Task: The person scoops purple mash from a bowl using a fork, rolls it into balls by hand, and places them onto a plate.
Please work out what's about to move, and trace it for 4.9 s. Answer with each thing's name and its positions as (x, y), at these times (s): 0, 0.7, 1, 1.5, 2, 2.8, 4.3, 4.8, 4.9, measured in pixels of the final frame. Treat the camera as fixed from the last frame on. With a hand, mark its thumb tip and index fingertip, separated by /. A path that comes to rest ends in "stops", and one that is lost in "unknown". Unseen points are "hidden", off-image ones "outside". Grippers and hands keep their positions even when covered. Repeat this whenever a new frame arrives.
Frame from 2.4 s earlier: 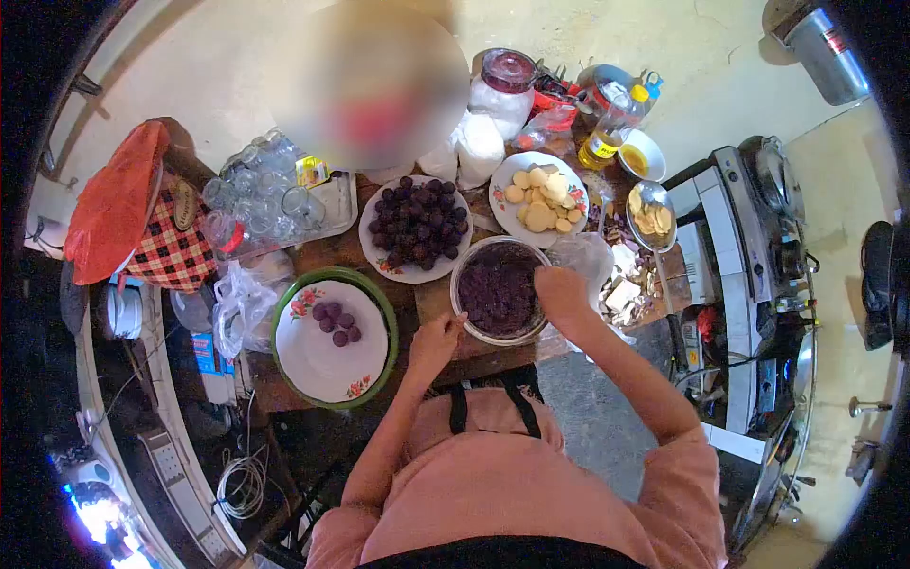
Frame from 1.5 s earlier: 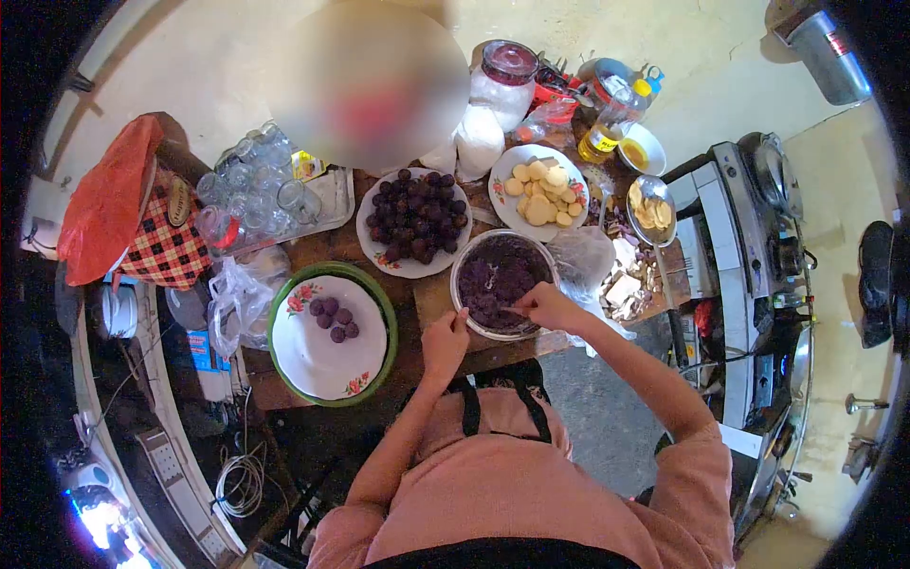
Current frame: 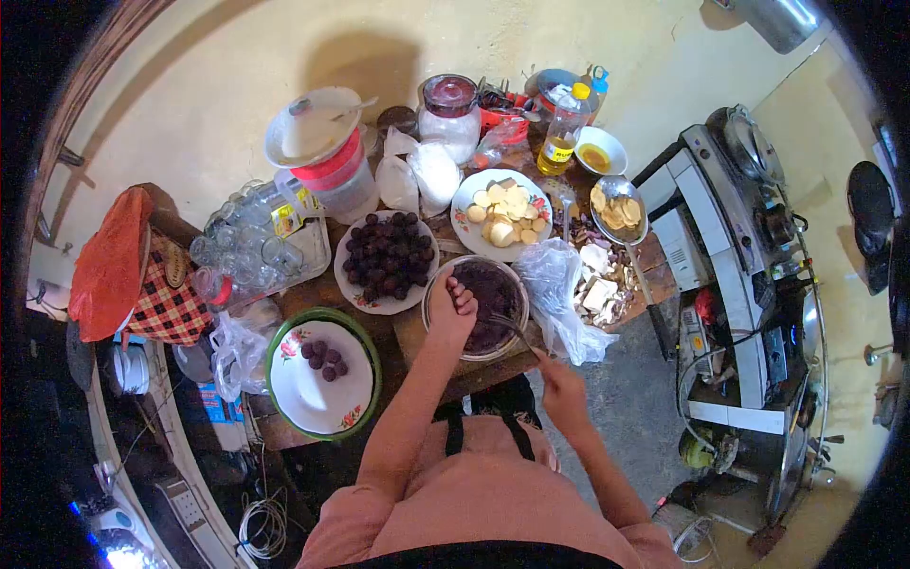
metal fork: (513, 330) (478, 320) stops
purple mash ball: (461, 302) (458, 303) (461, 318) (466, 326) (469, 327) (460, 327) (464, 332) stops
left hand: (451, 269)/(447, 287) (447, 271)/(456, 288) (448, 265)/(495, 256) (451, 279)/(494, 272) (462, 287)/(485, 298) (461, 291)/(460, 319) (438, 289)/(479, 281) (465, 317)/(482, 318) (465, 316)/(480, 313)
right hand: (546, 375)/(538, 349) (531, 328)/(555, 293) (533, 325)/(555, 294) (465, 326)/(471, 307) (476, 316)/(469, 308) (497, 293)/(499, 284) (467, 336)/(470, 316) (477, 334)/(476, 304) (472, 335)/(474, 303)

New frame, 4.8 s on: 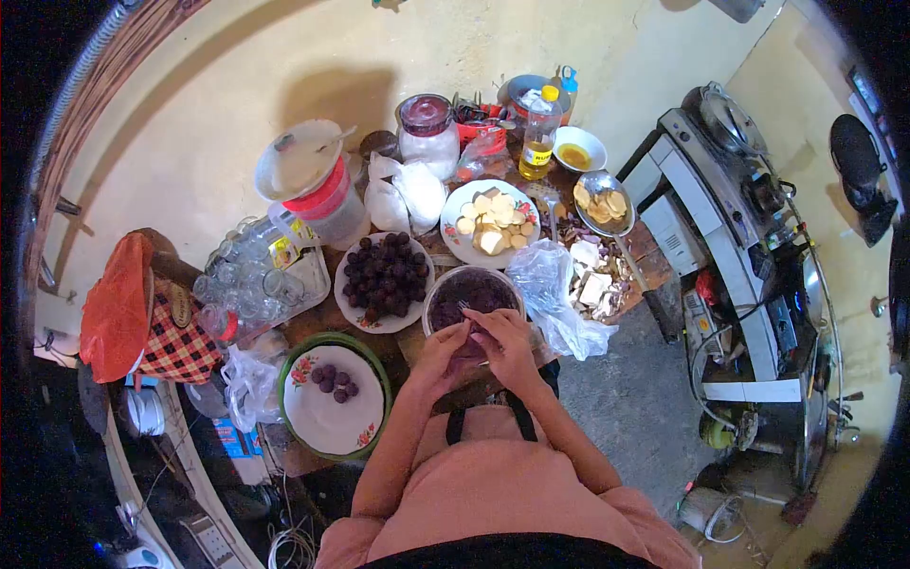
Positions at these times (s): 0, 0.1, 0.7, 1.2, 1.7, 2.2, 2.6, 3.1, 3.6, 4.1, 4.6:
left hand: (463, 325)/(479, 324) (462, 323)/(477, 319) (472, 339)/(481, 333) (463, 333)/(470, 323) (465, 331)/(467, 315) (427, 312)/(455, 316) (450, 312)/(462, 286) (435, 316)/(471, 293) (440, 304)/(490, 281) (457, 288)/(498, 287) (448, 284)/(495, 272)
right hand: (475, 339)/(471, 311) (471, 341)/(469, 310) (475, 331)/(477, 316) (475, 335)/(474, 316) (487, 314)/(488, 299) (496, 323)/(490, 296) (517, 308)/(520, 282) (444, 348)/(449, 307) (437, 342)/(441, 288) (601, 286)/(583, 216) (493, 303)/(517, 248)

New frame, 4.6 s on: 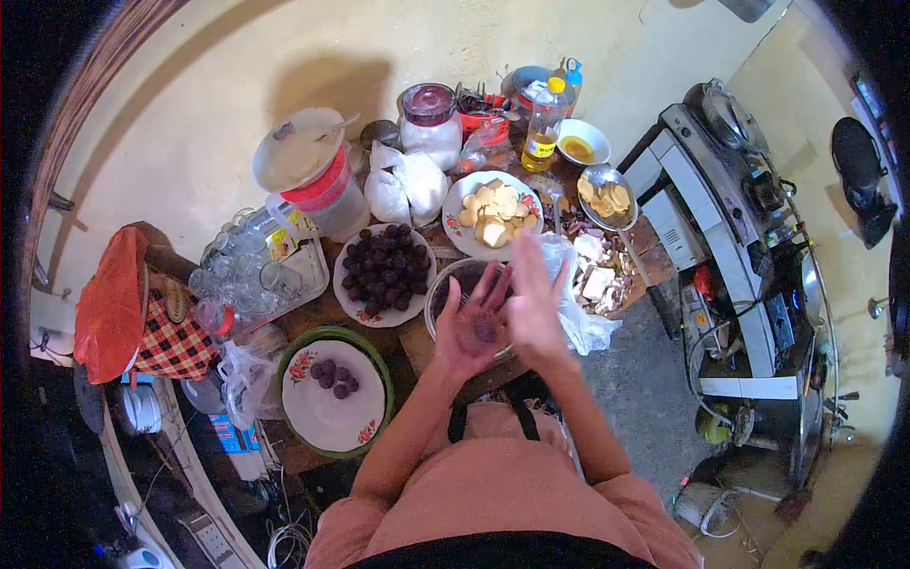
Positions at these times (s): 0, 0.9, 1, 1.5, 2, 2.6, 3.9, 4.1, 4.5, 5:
purple mash ball: (483, 330) hidden hidden hidden (469, 339) hidden (473, 339) (455, 349) (329, 397) (319, 411)
left hand: (455, 278)/(502, 265) (456, 279)/(500, 273) (457, 279)/(500, 274) (459, 282)/(506, 271) (442, 281)/(500, 276) (457, 286)/(496, 267) (449, 288)/(481, 283) (449, 307)/(464, 324) (319, 369)/(333, 386) (326, 415)/(313, 403)
right hand: (502, 298)/(526, 241) (456, 287)/(485, 246) (447, 296)/(476, 257) (434, 346)/(423, 289) (538, 277)/(497, 220) (425, 349)/(422, 283) (478, 355)/(478, 327) (480, 348)/(485, 316) (512, 321)/(508, 295) (483, 313)/(480, 301)

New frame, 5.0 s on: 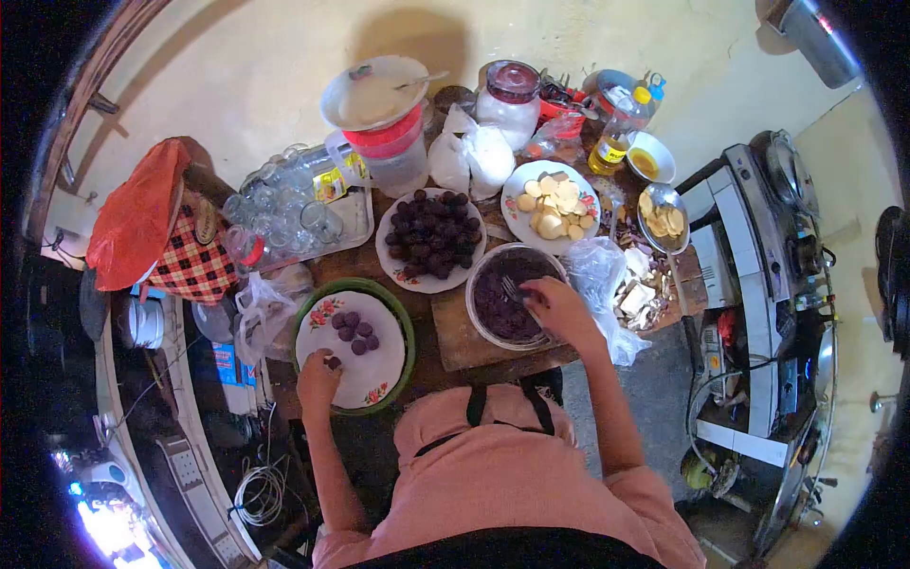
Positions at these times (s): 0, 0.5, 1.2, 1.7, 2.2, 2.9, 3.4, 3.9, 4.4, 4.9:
metal fork: (522, 302) (525, 301) (536, 304) (533, 306) (532, 302) (523, 307) (540, 323) (567, 321) (533, 312) (546, 306)
purple mash ball: hidden hidden hidden hidden hidden hidden (511, 292) (496, 291) (480, 289) (464, 287)
left hand: (339, 368)/(328, 353) (335, 355)/(325, 347) (442, 323)/(434, 321) (482, 332)/(469, 336) (482, 331)/(471, 333) (477, 328)/(465, 329) (494, 249)/(522, 254) (475, 237)/(470, 271) (453, 251)/(453, 280) (453, 251)/(467, 256)
right hand: (527, 301)/(526, 288) (536, 310)/(556, 302) (544, 281)/(541, 278) (543, 295)/(535, 304) (567, 296)/(549, 303) (560, 298)/(542, 306) (533, 373)/(538, 359) (595, 346)/(579, 343) (542, 302)/(532, 310) (598, 306)/(579, 312)

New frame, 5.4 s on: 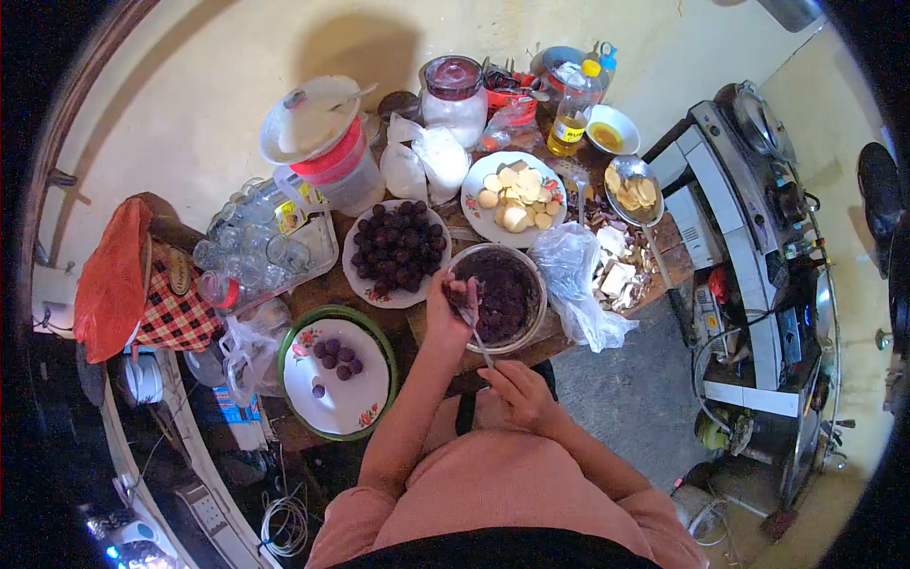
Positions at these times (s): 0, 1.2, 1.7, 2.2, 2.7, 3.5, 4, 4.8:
metal fork: (479, 341) (522, 317) (545, 308) (506, 307) (500, 309) (522, 311) (532, 307) (519, 321)
left hand: (441, 265)/(445, 277) (466, 259)/(468, 278) (456, 268)/(452, 297) (435, 258)/(445, 254) (413, 259)/(414, 302) (435, 262)/(462, 251) (433, 266)/(450, 264) (426, 261)/(450, 258)
right hand: (494, 385)/(487, 367) (580, 323)/(556, 324) (625, 320)/(599, 318) (532, 297)/(524, 301) (519, 290)/(511, 301) (573, 296)/(557, 305) (589, 298)/(569, 304) (545, 326)/(540, 321)

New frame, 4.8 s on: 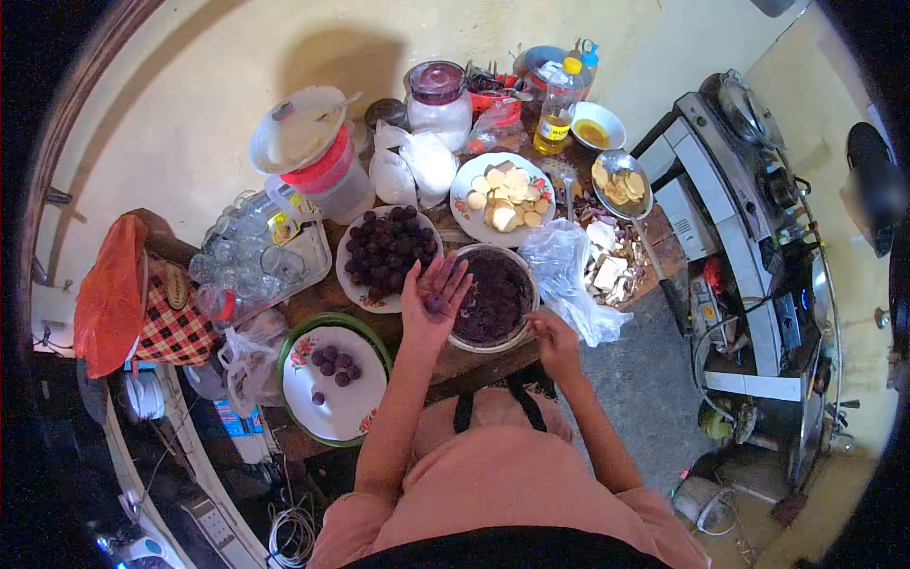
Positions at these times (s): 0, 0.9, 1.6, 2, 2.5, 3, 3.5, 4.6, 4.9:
metal fork: (512, 319) (508, 311) (512, 293) (496, 314) (513, 325) (535, 307) (519, 310) hidden hidden
purple mash ball: (432, 303) (418, 307) (432, 304) (456, 308) (452, 303) (440, 304) (459, 302) (484, 312) (491, 315)
left hand: (417, 264)/(440, 259) (404, 272)/(414, 271) (418, 269)/(435, 260) (436, 265)/(461, 264) (438, 265)/(444, 292) (424, 249)/(447, 234) (435, 257)/(472, 241) (471, 261)/(523, 248) (460, 255)/(520, 247)
right hand: (539, 322)/(533, 318) (532, 297)/(524, 301) (578, 296)/(557, 297) (561, 311)/(542, 317) (576, 318)/(561, 322) (589, 301)/(575, 306) (554, 306)/(581, 286) (463, 302)/(465, 250) (576, 251)/(536, 203)

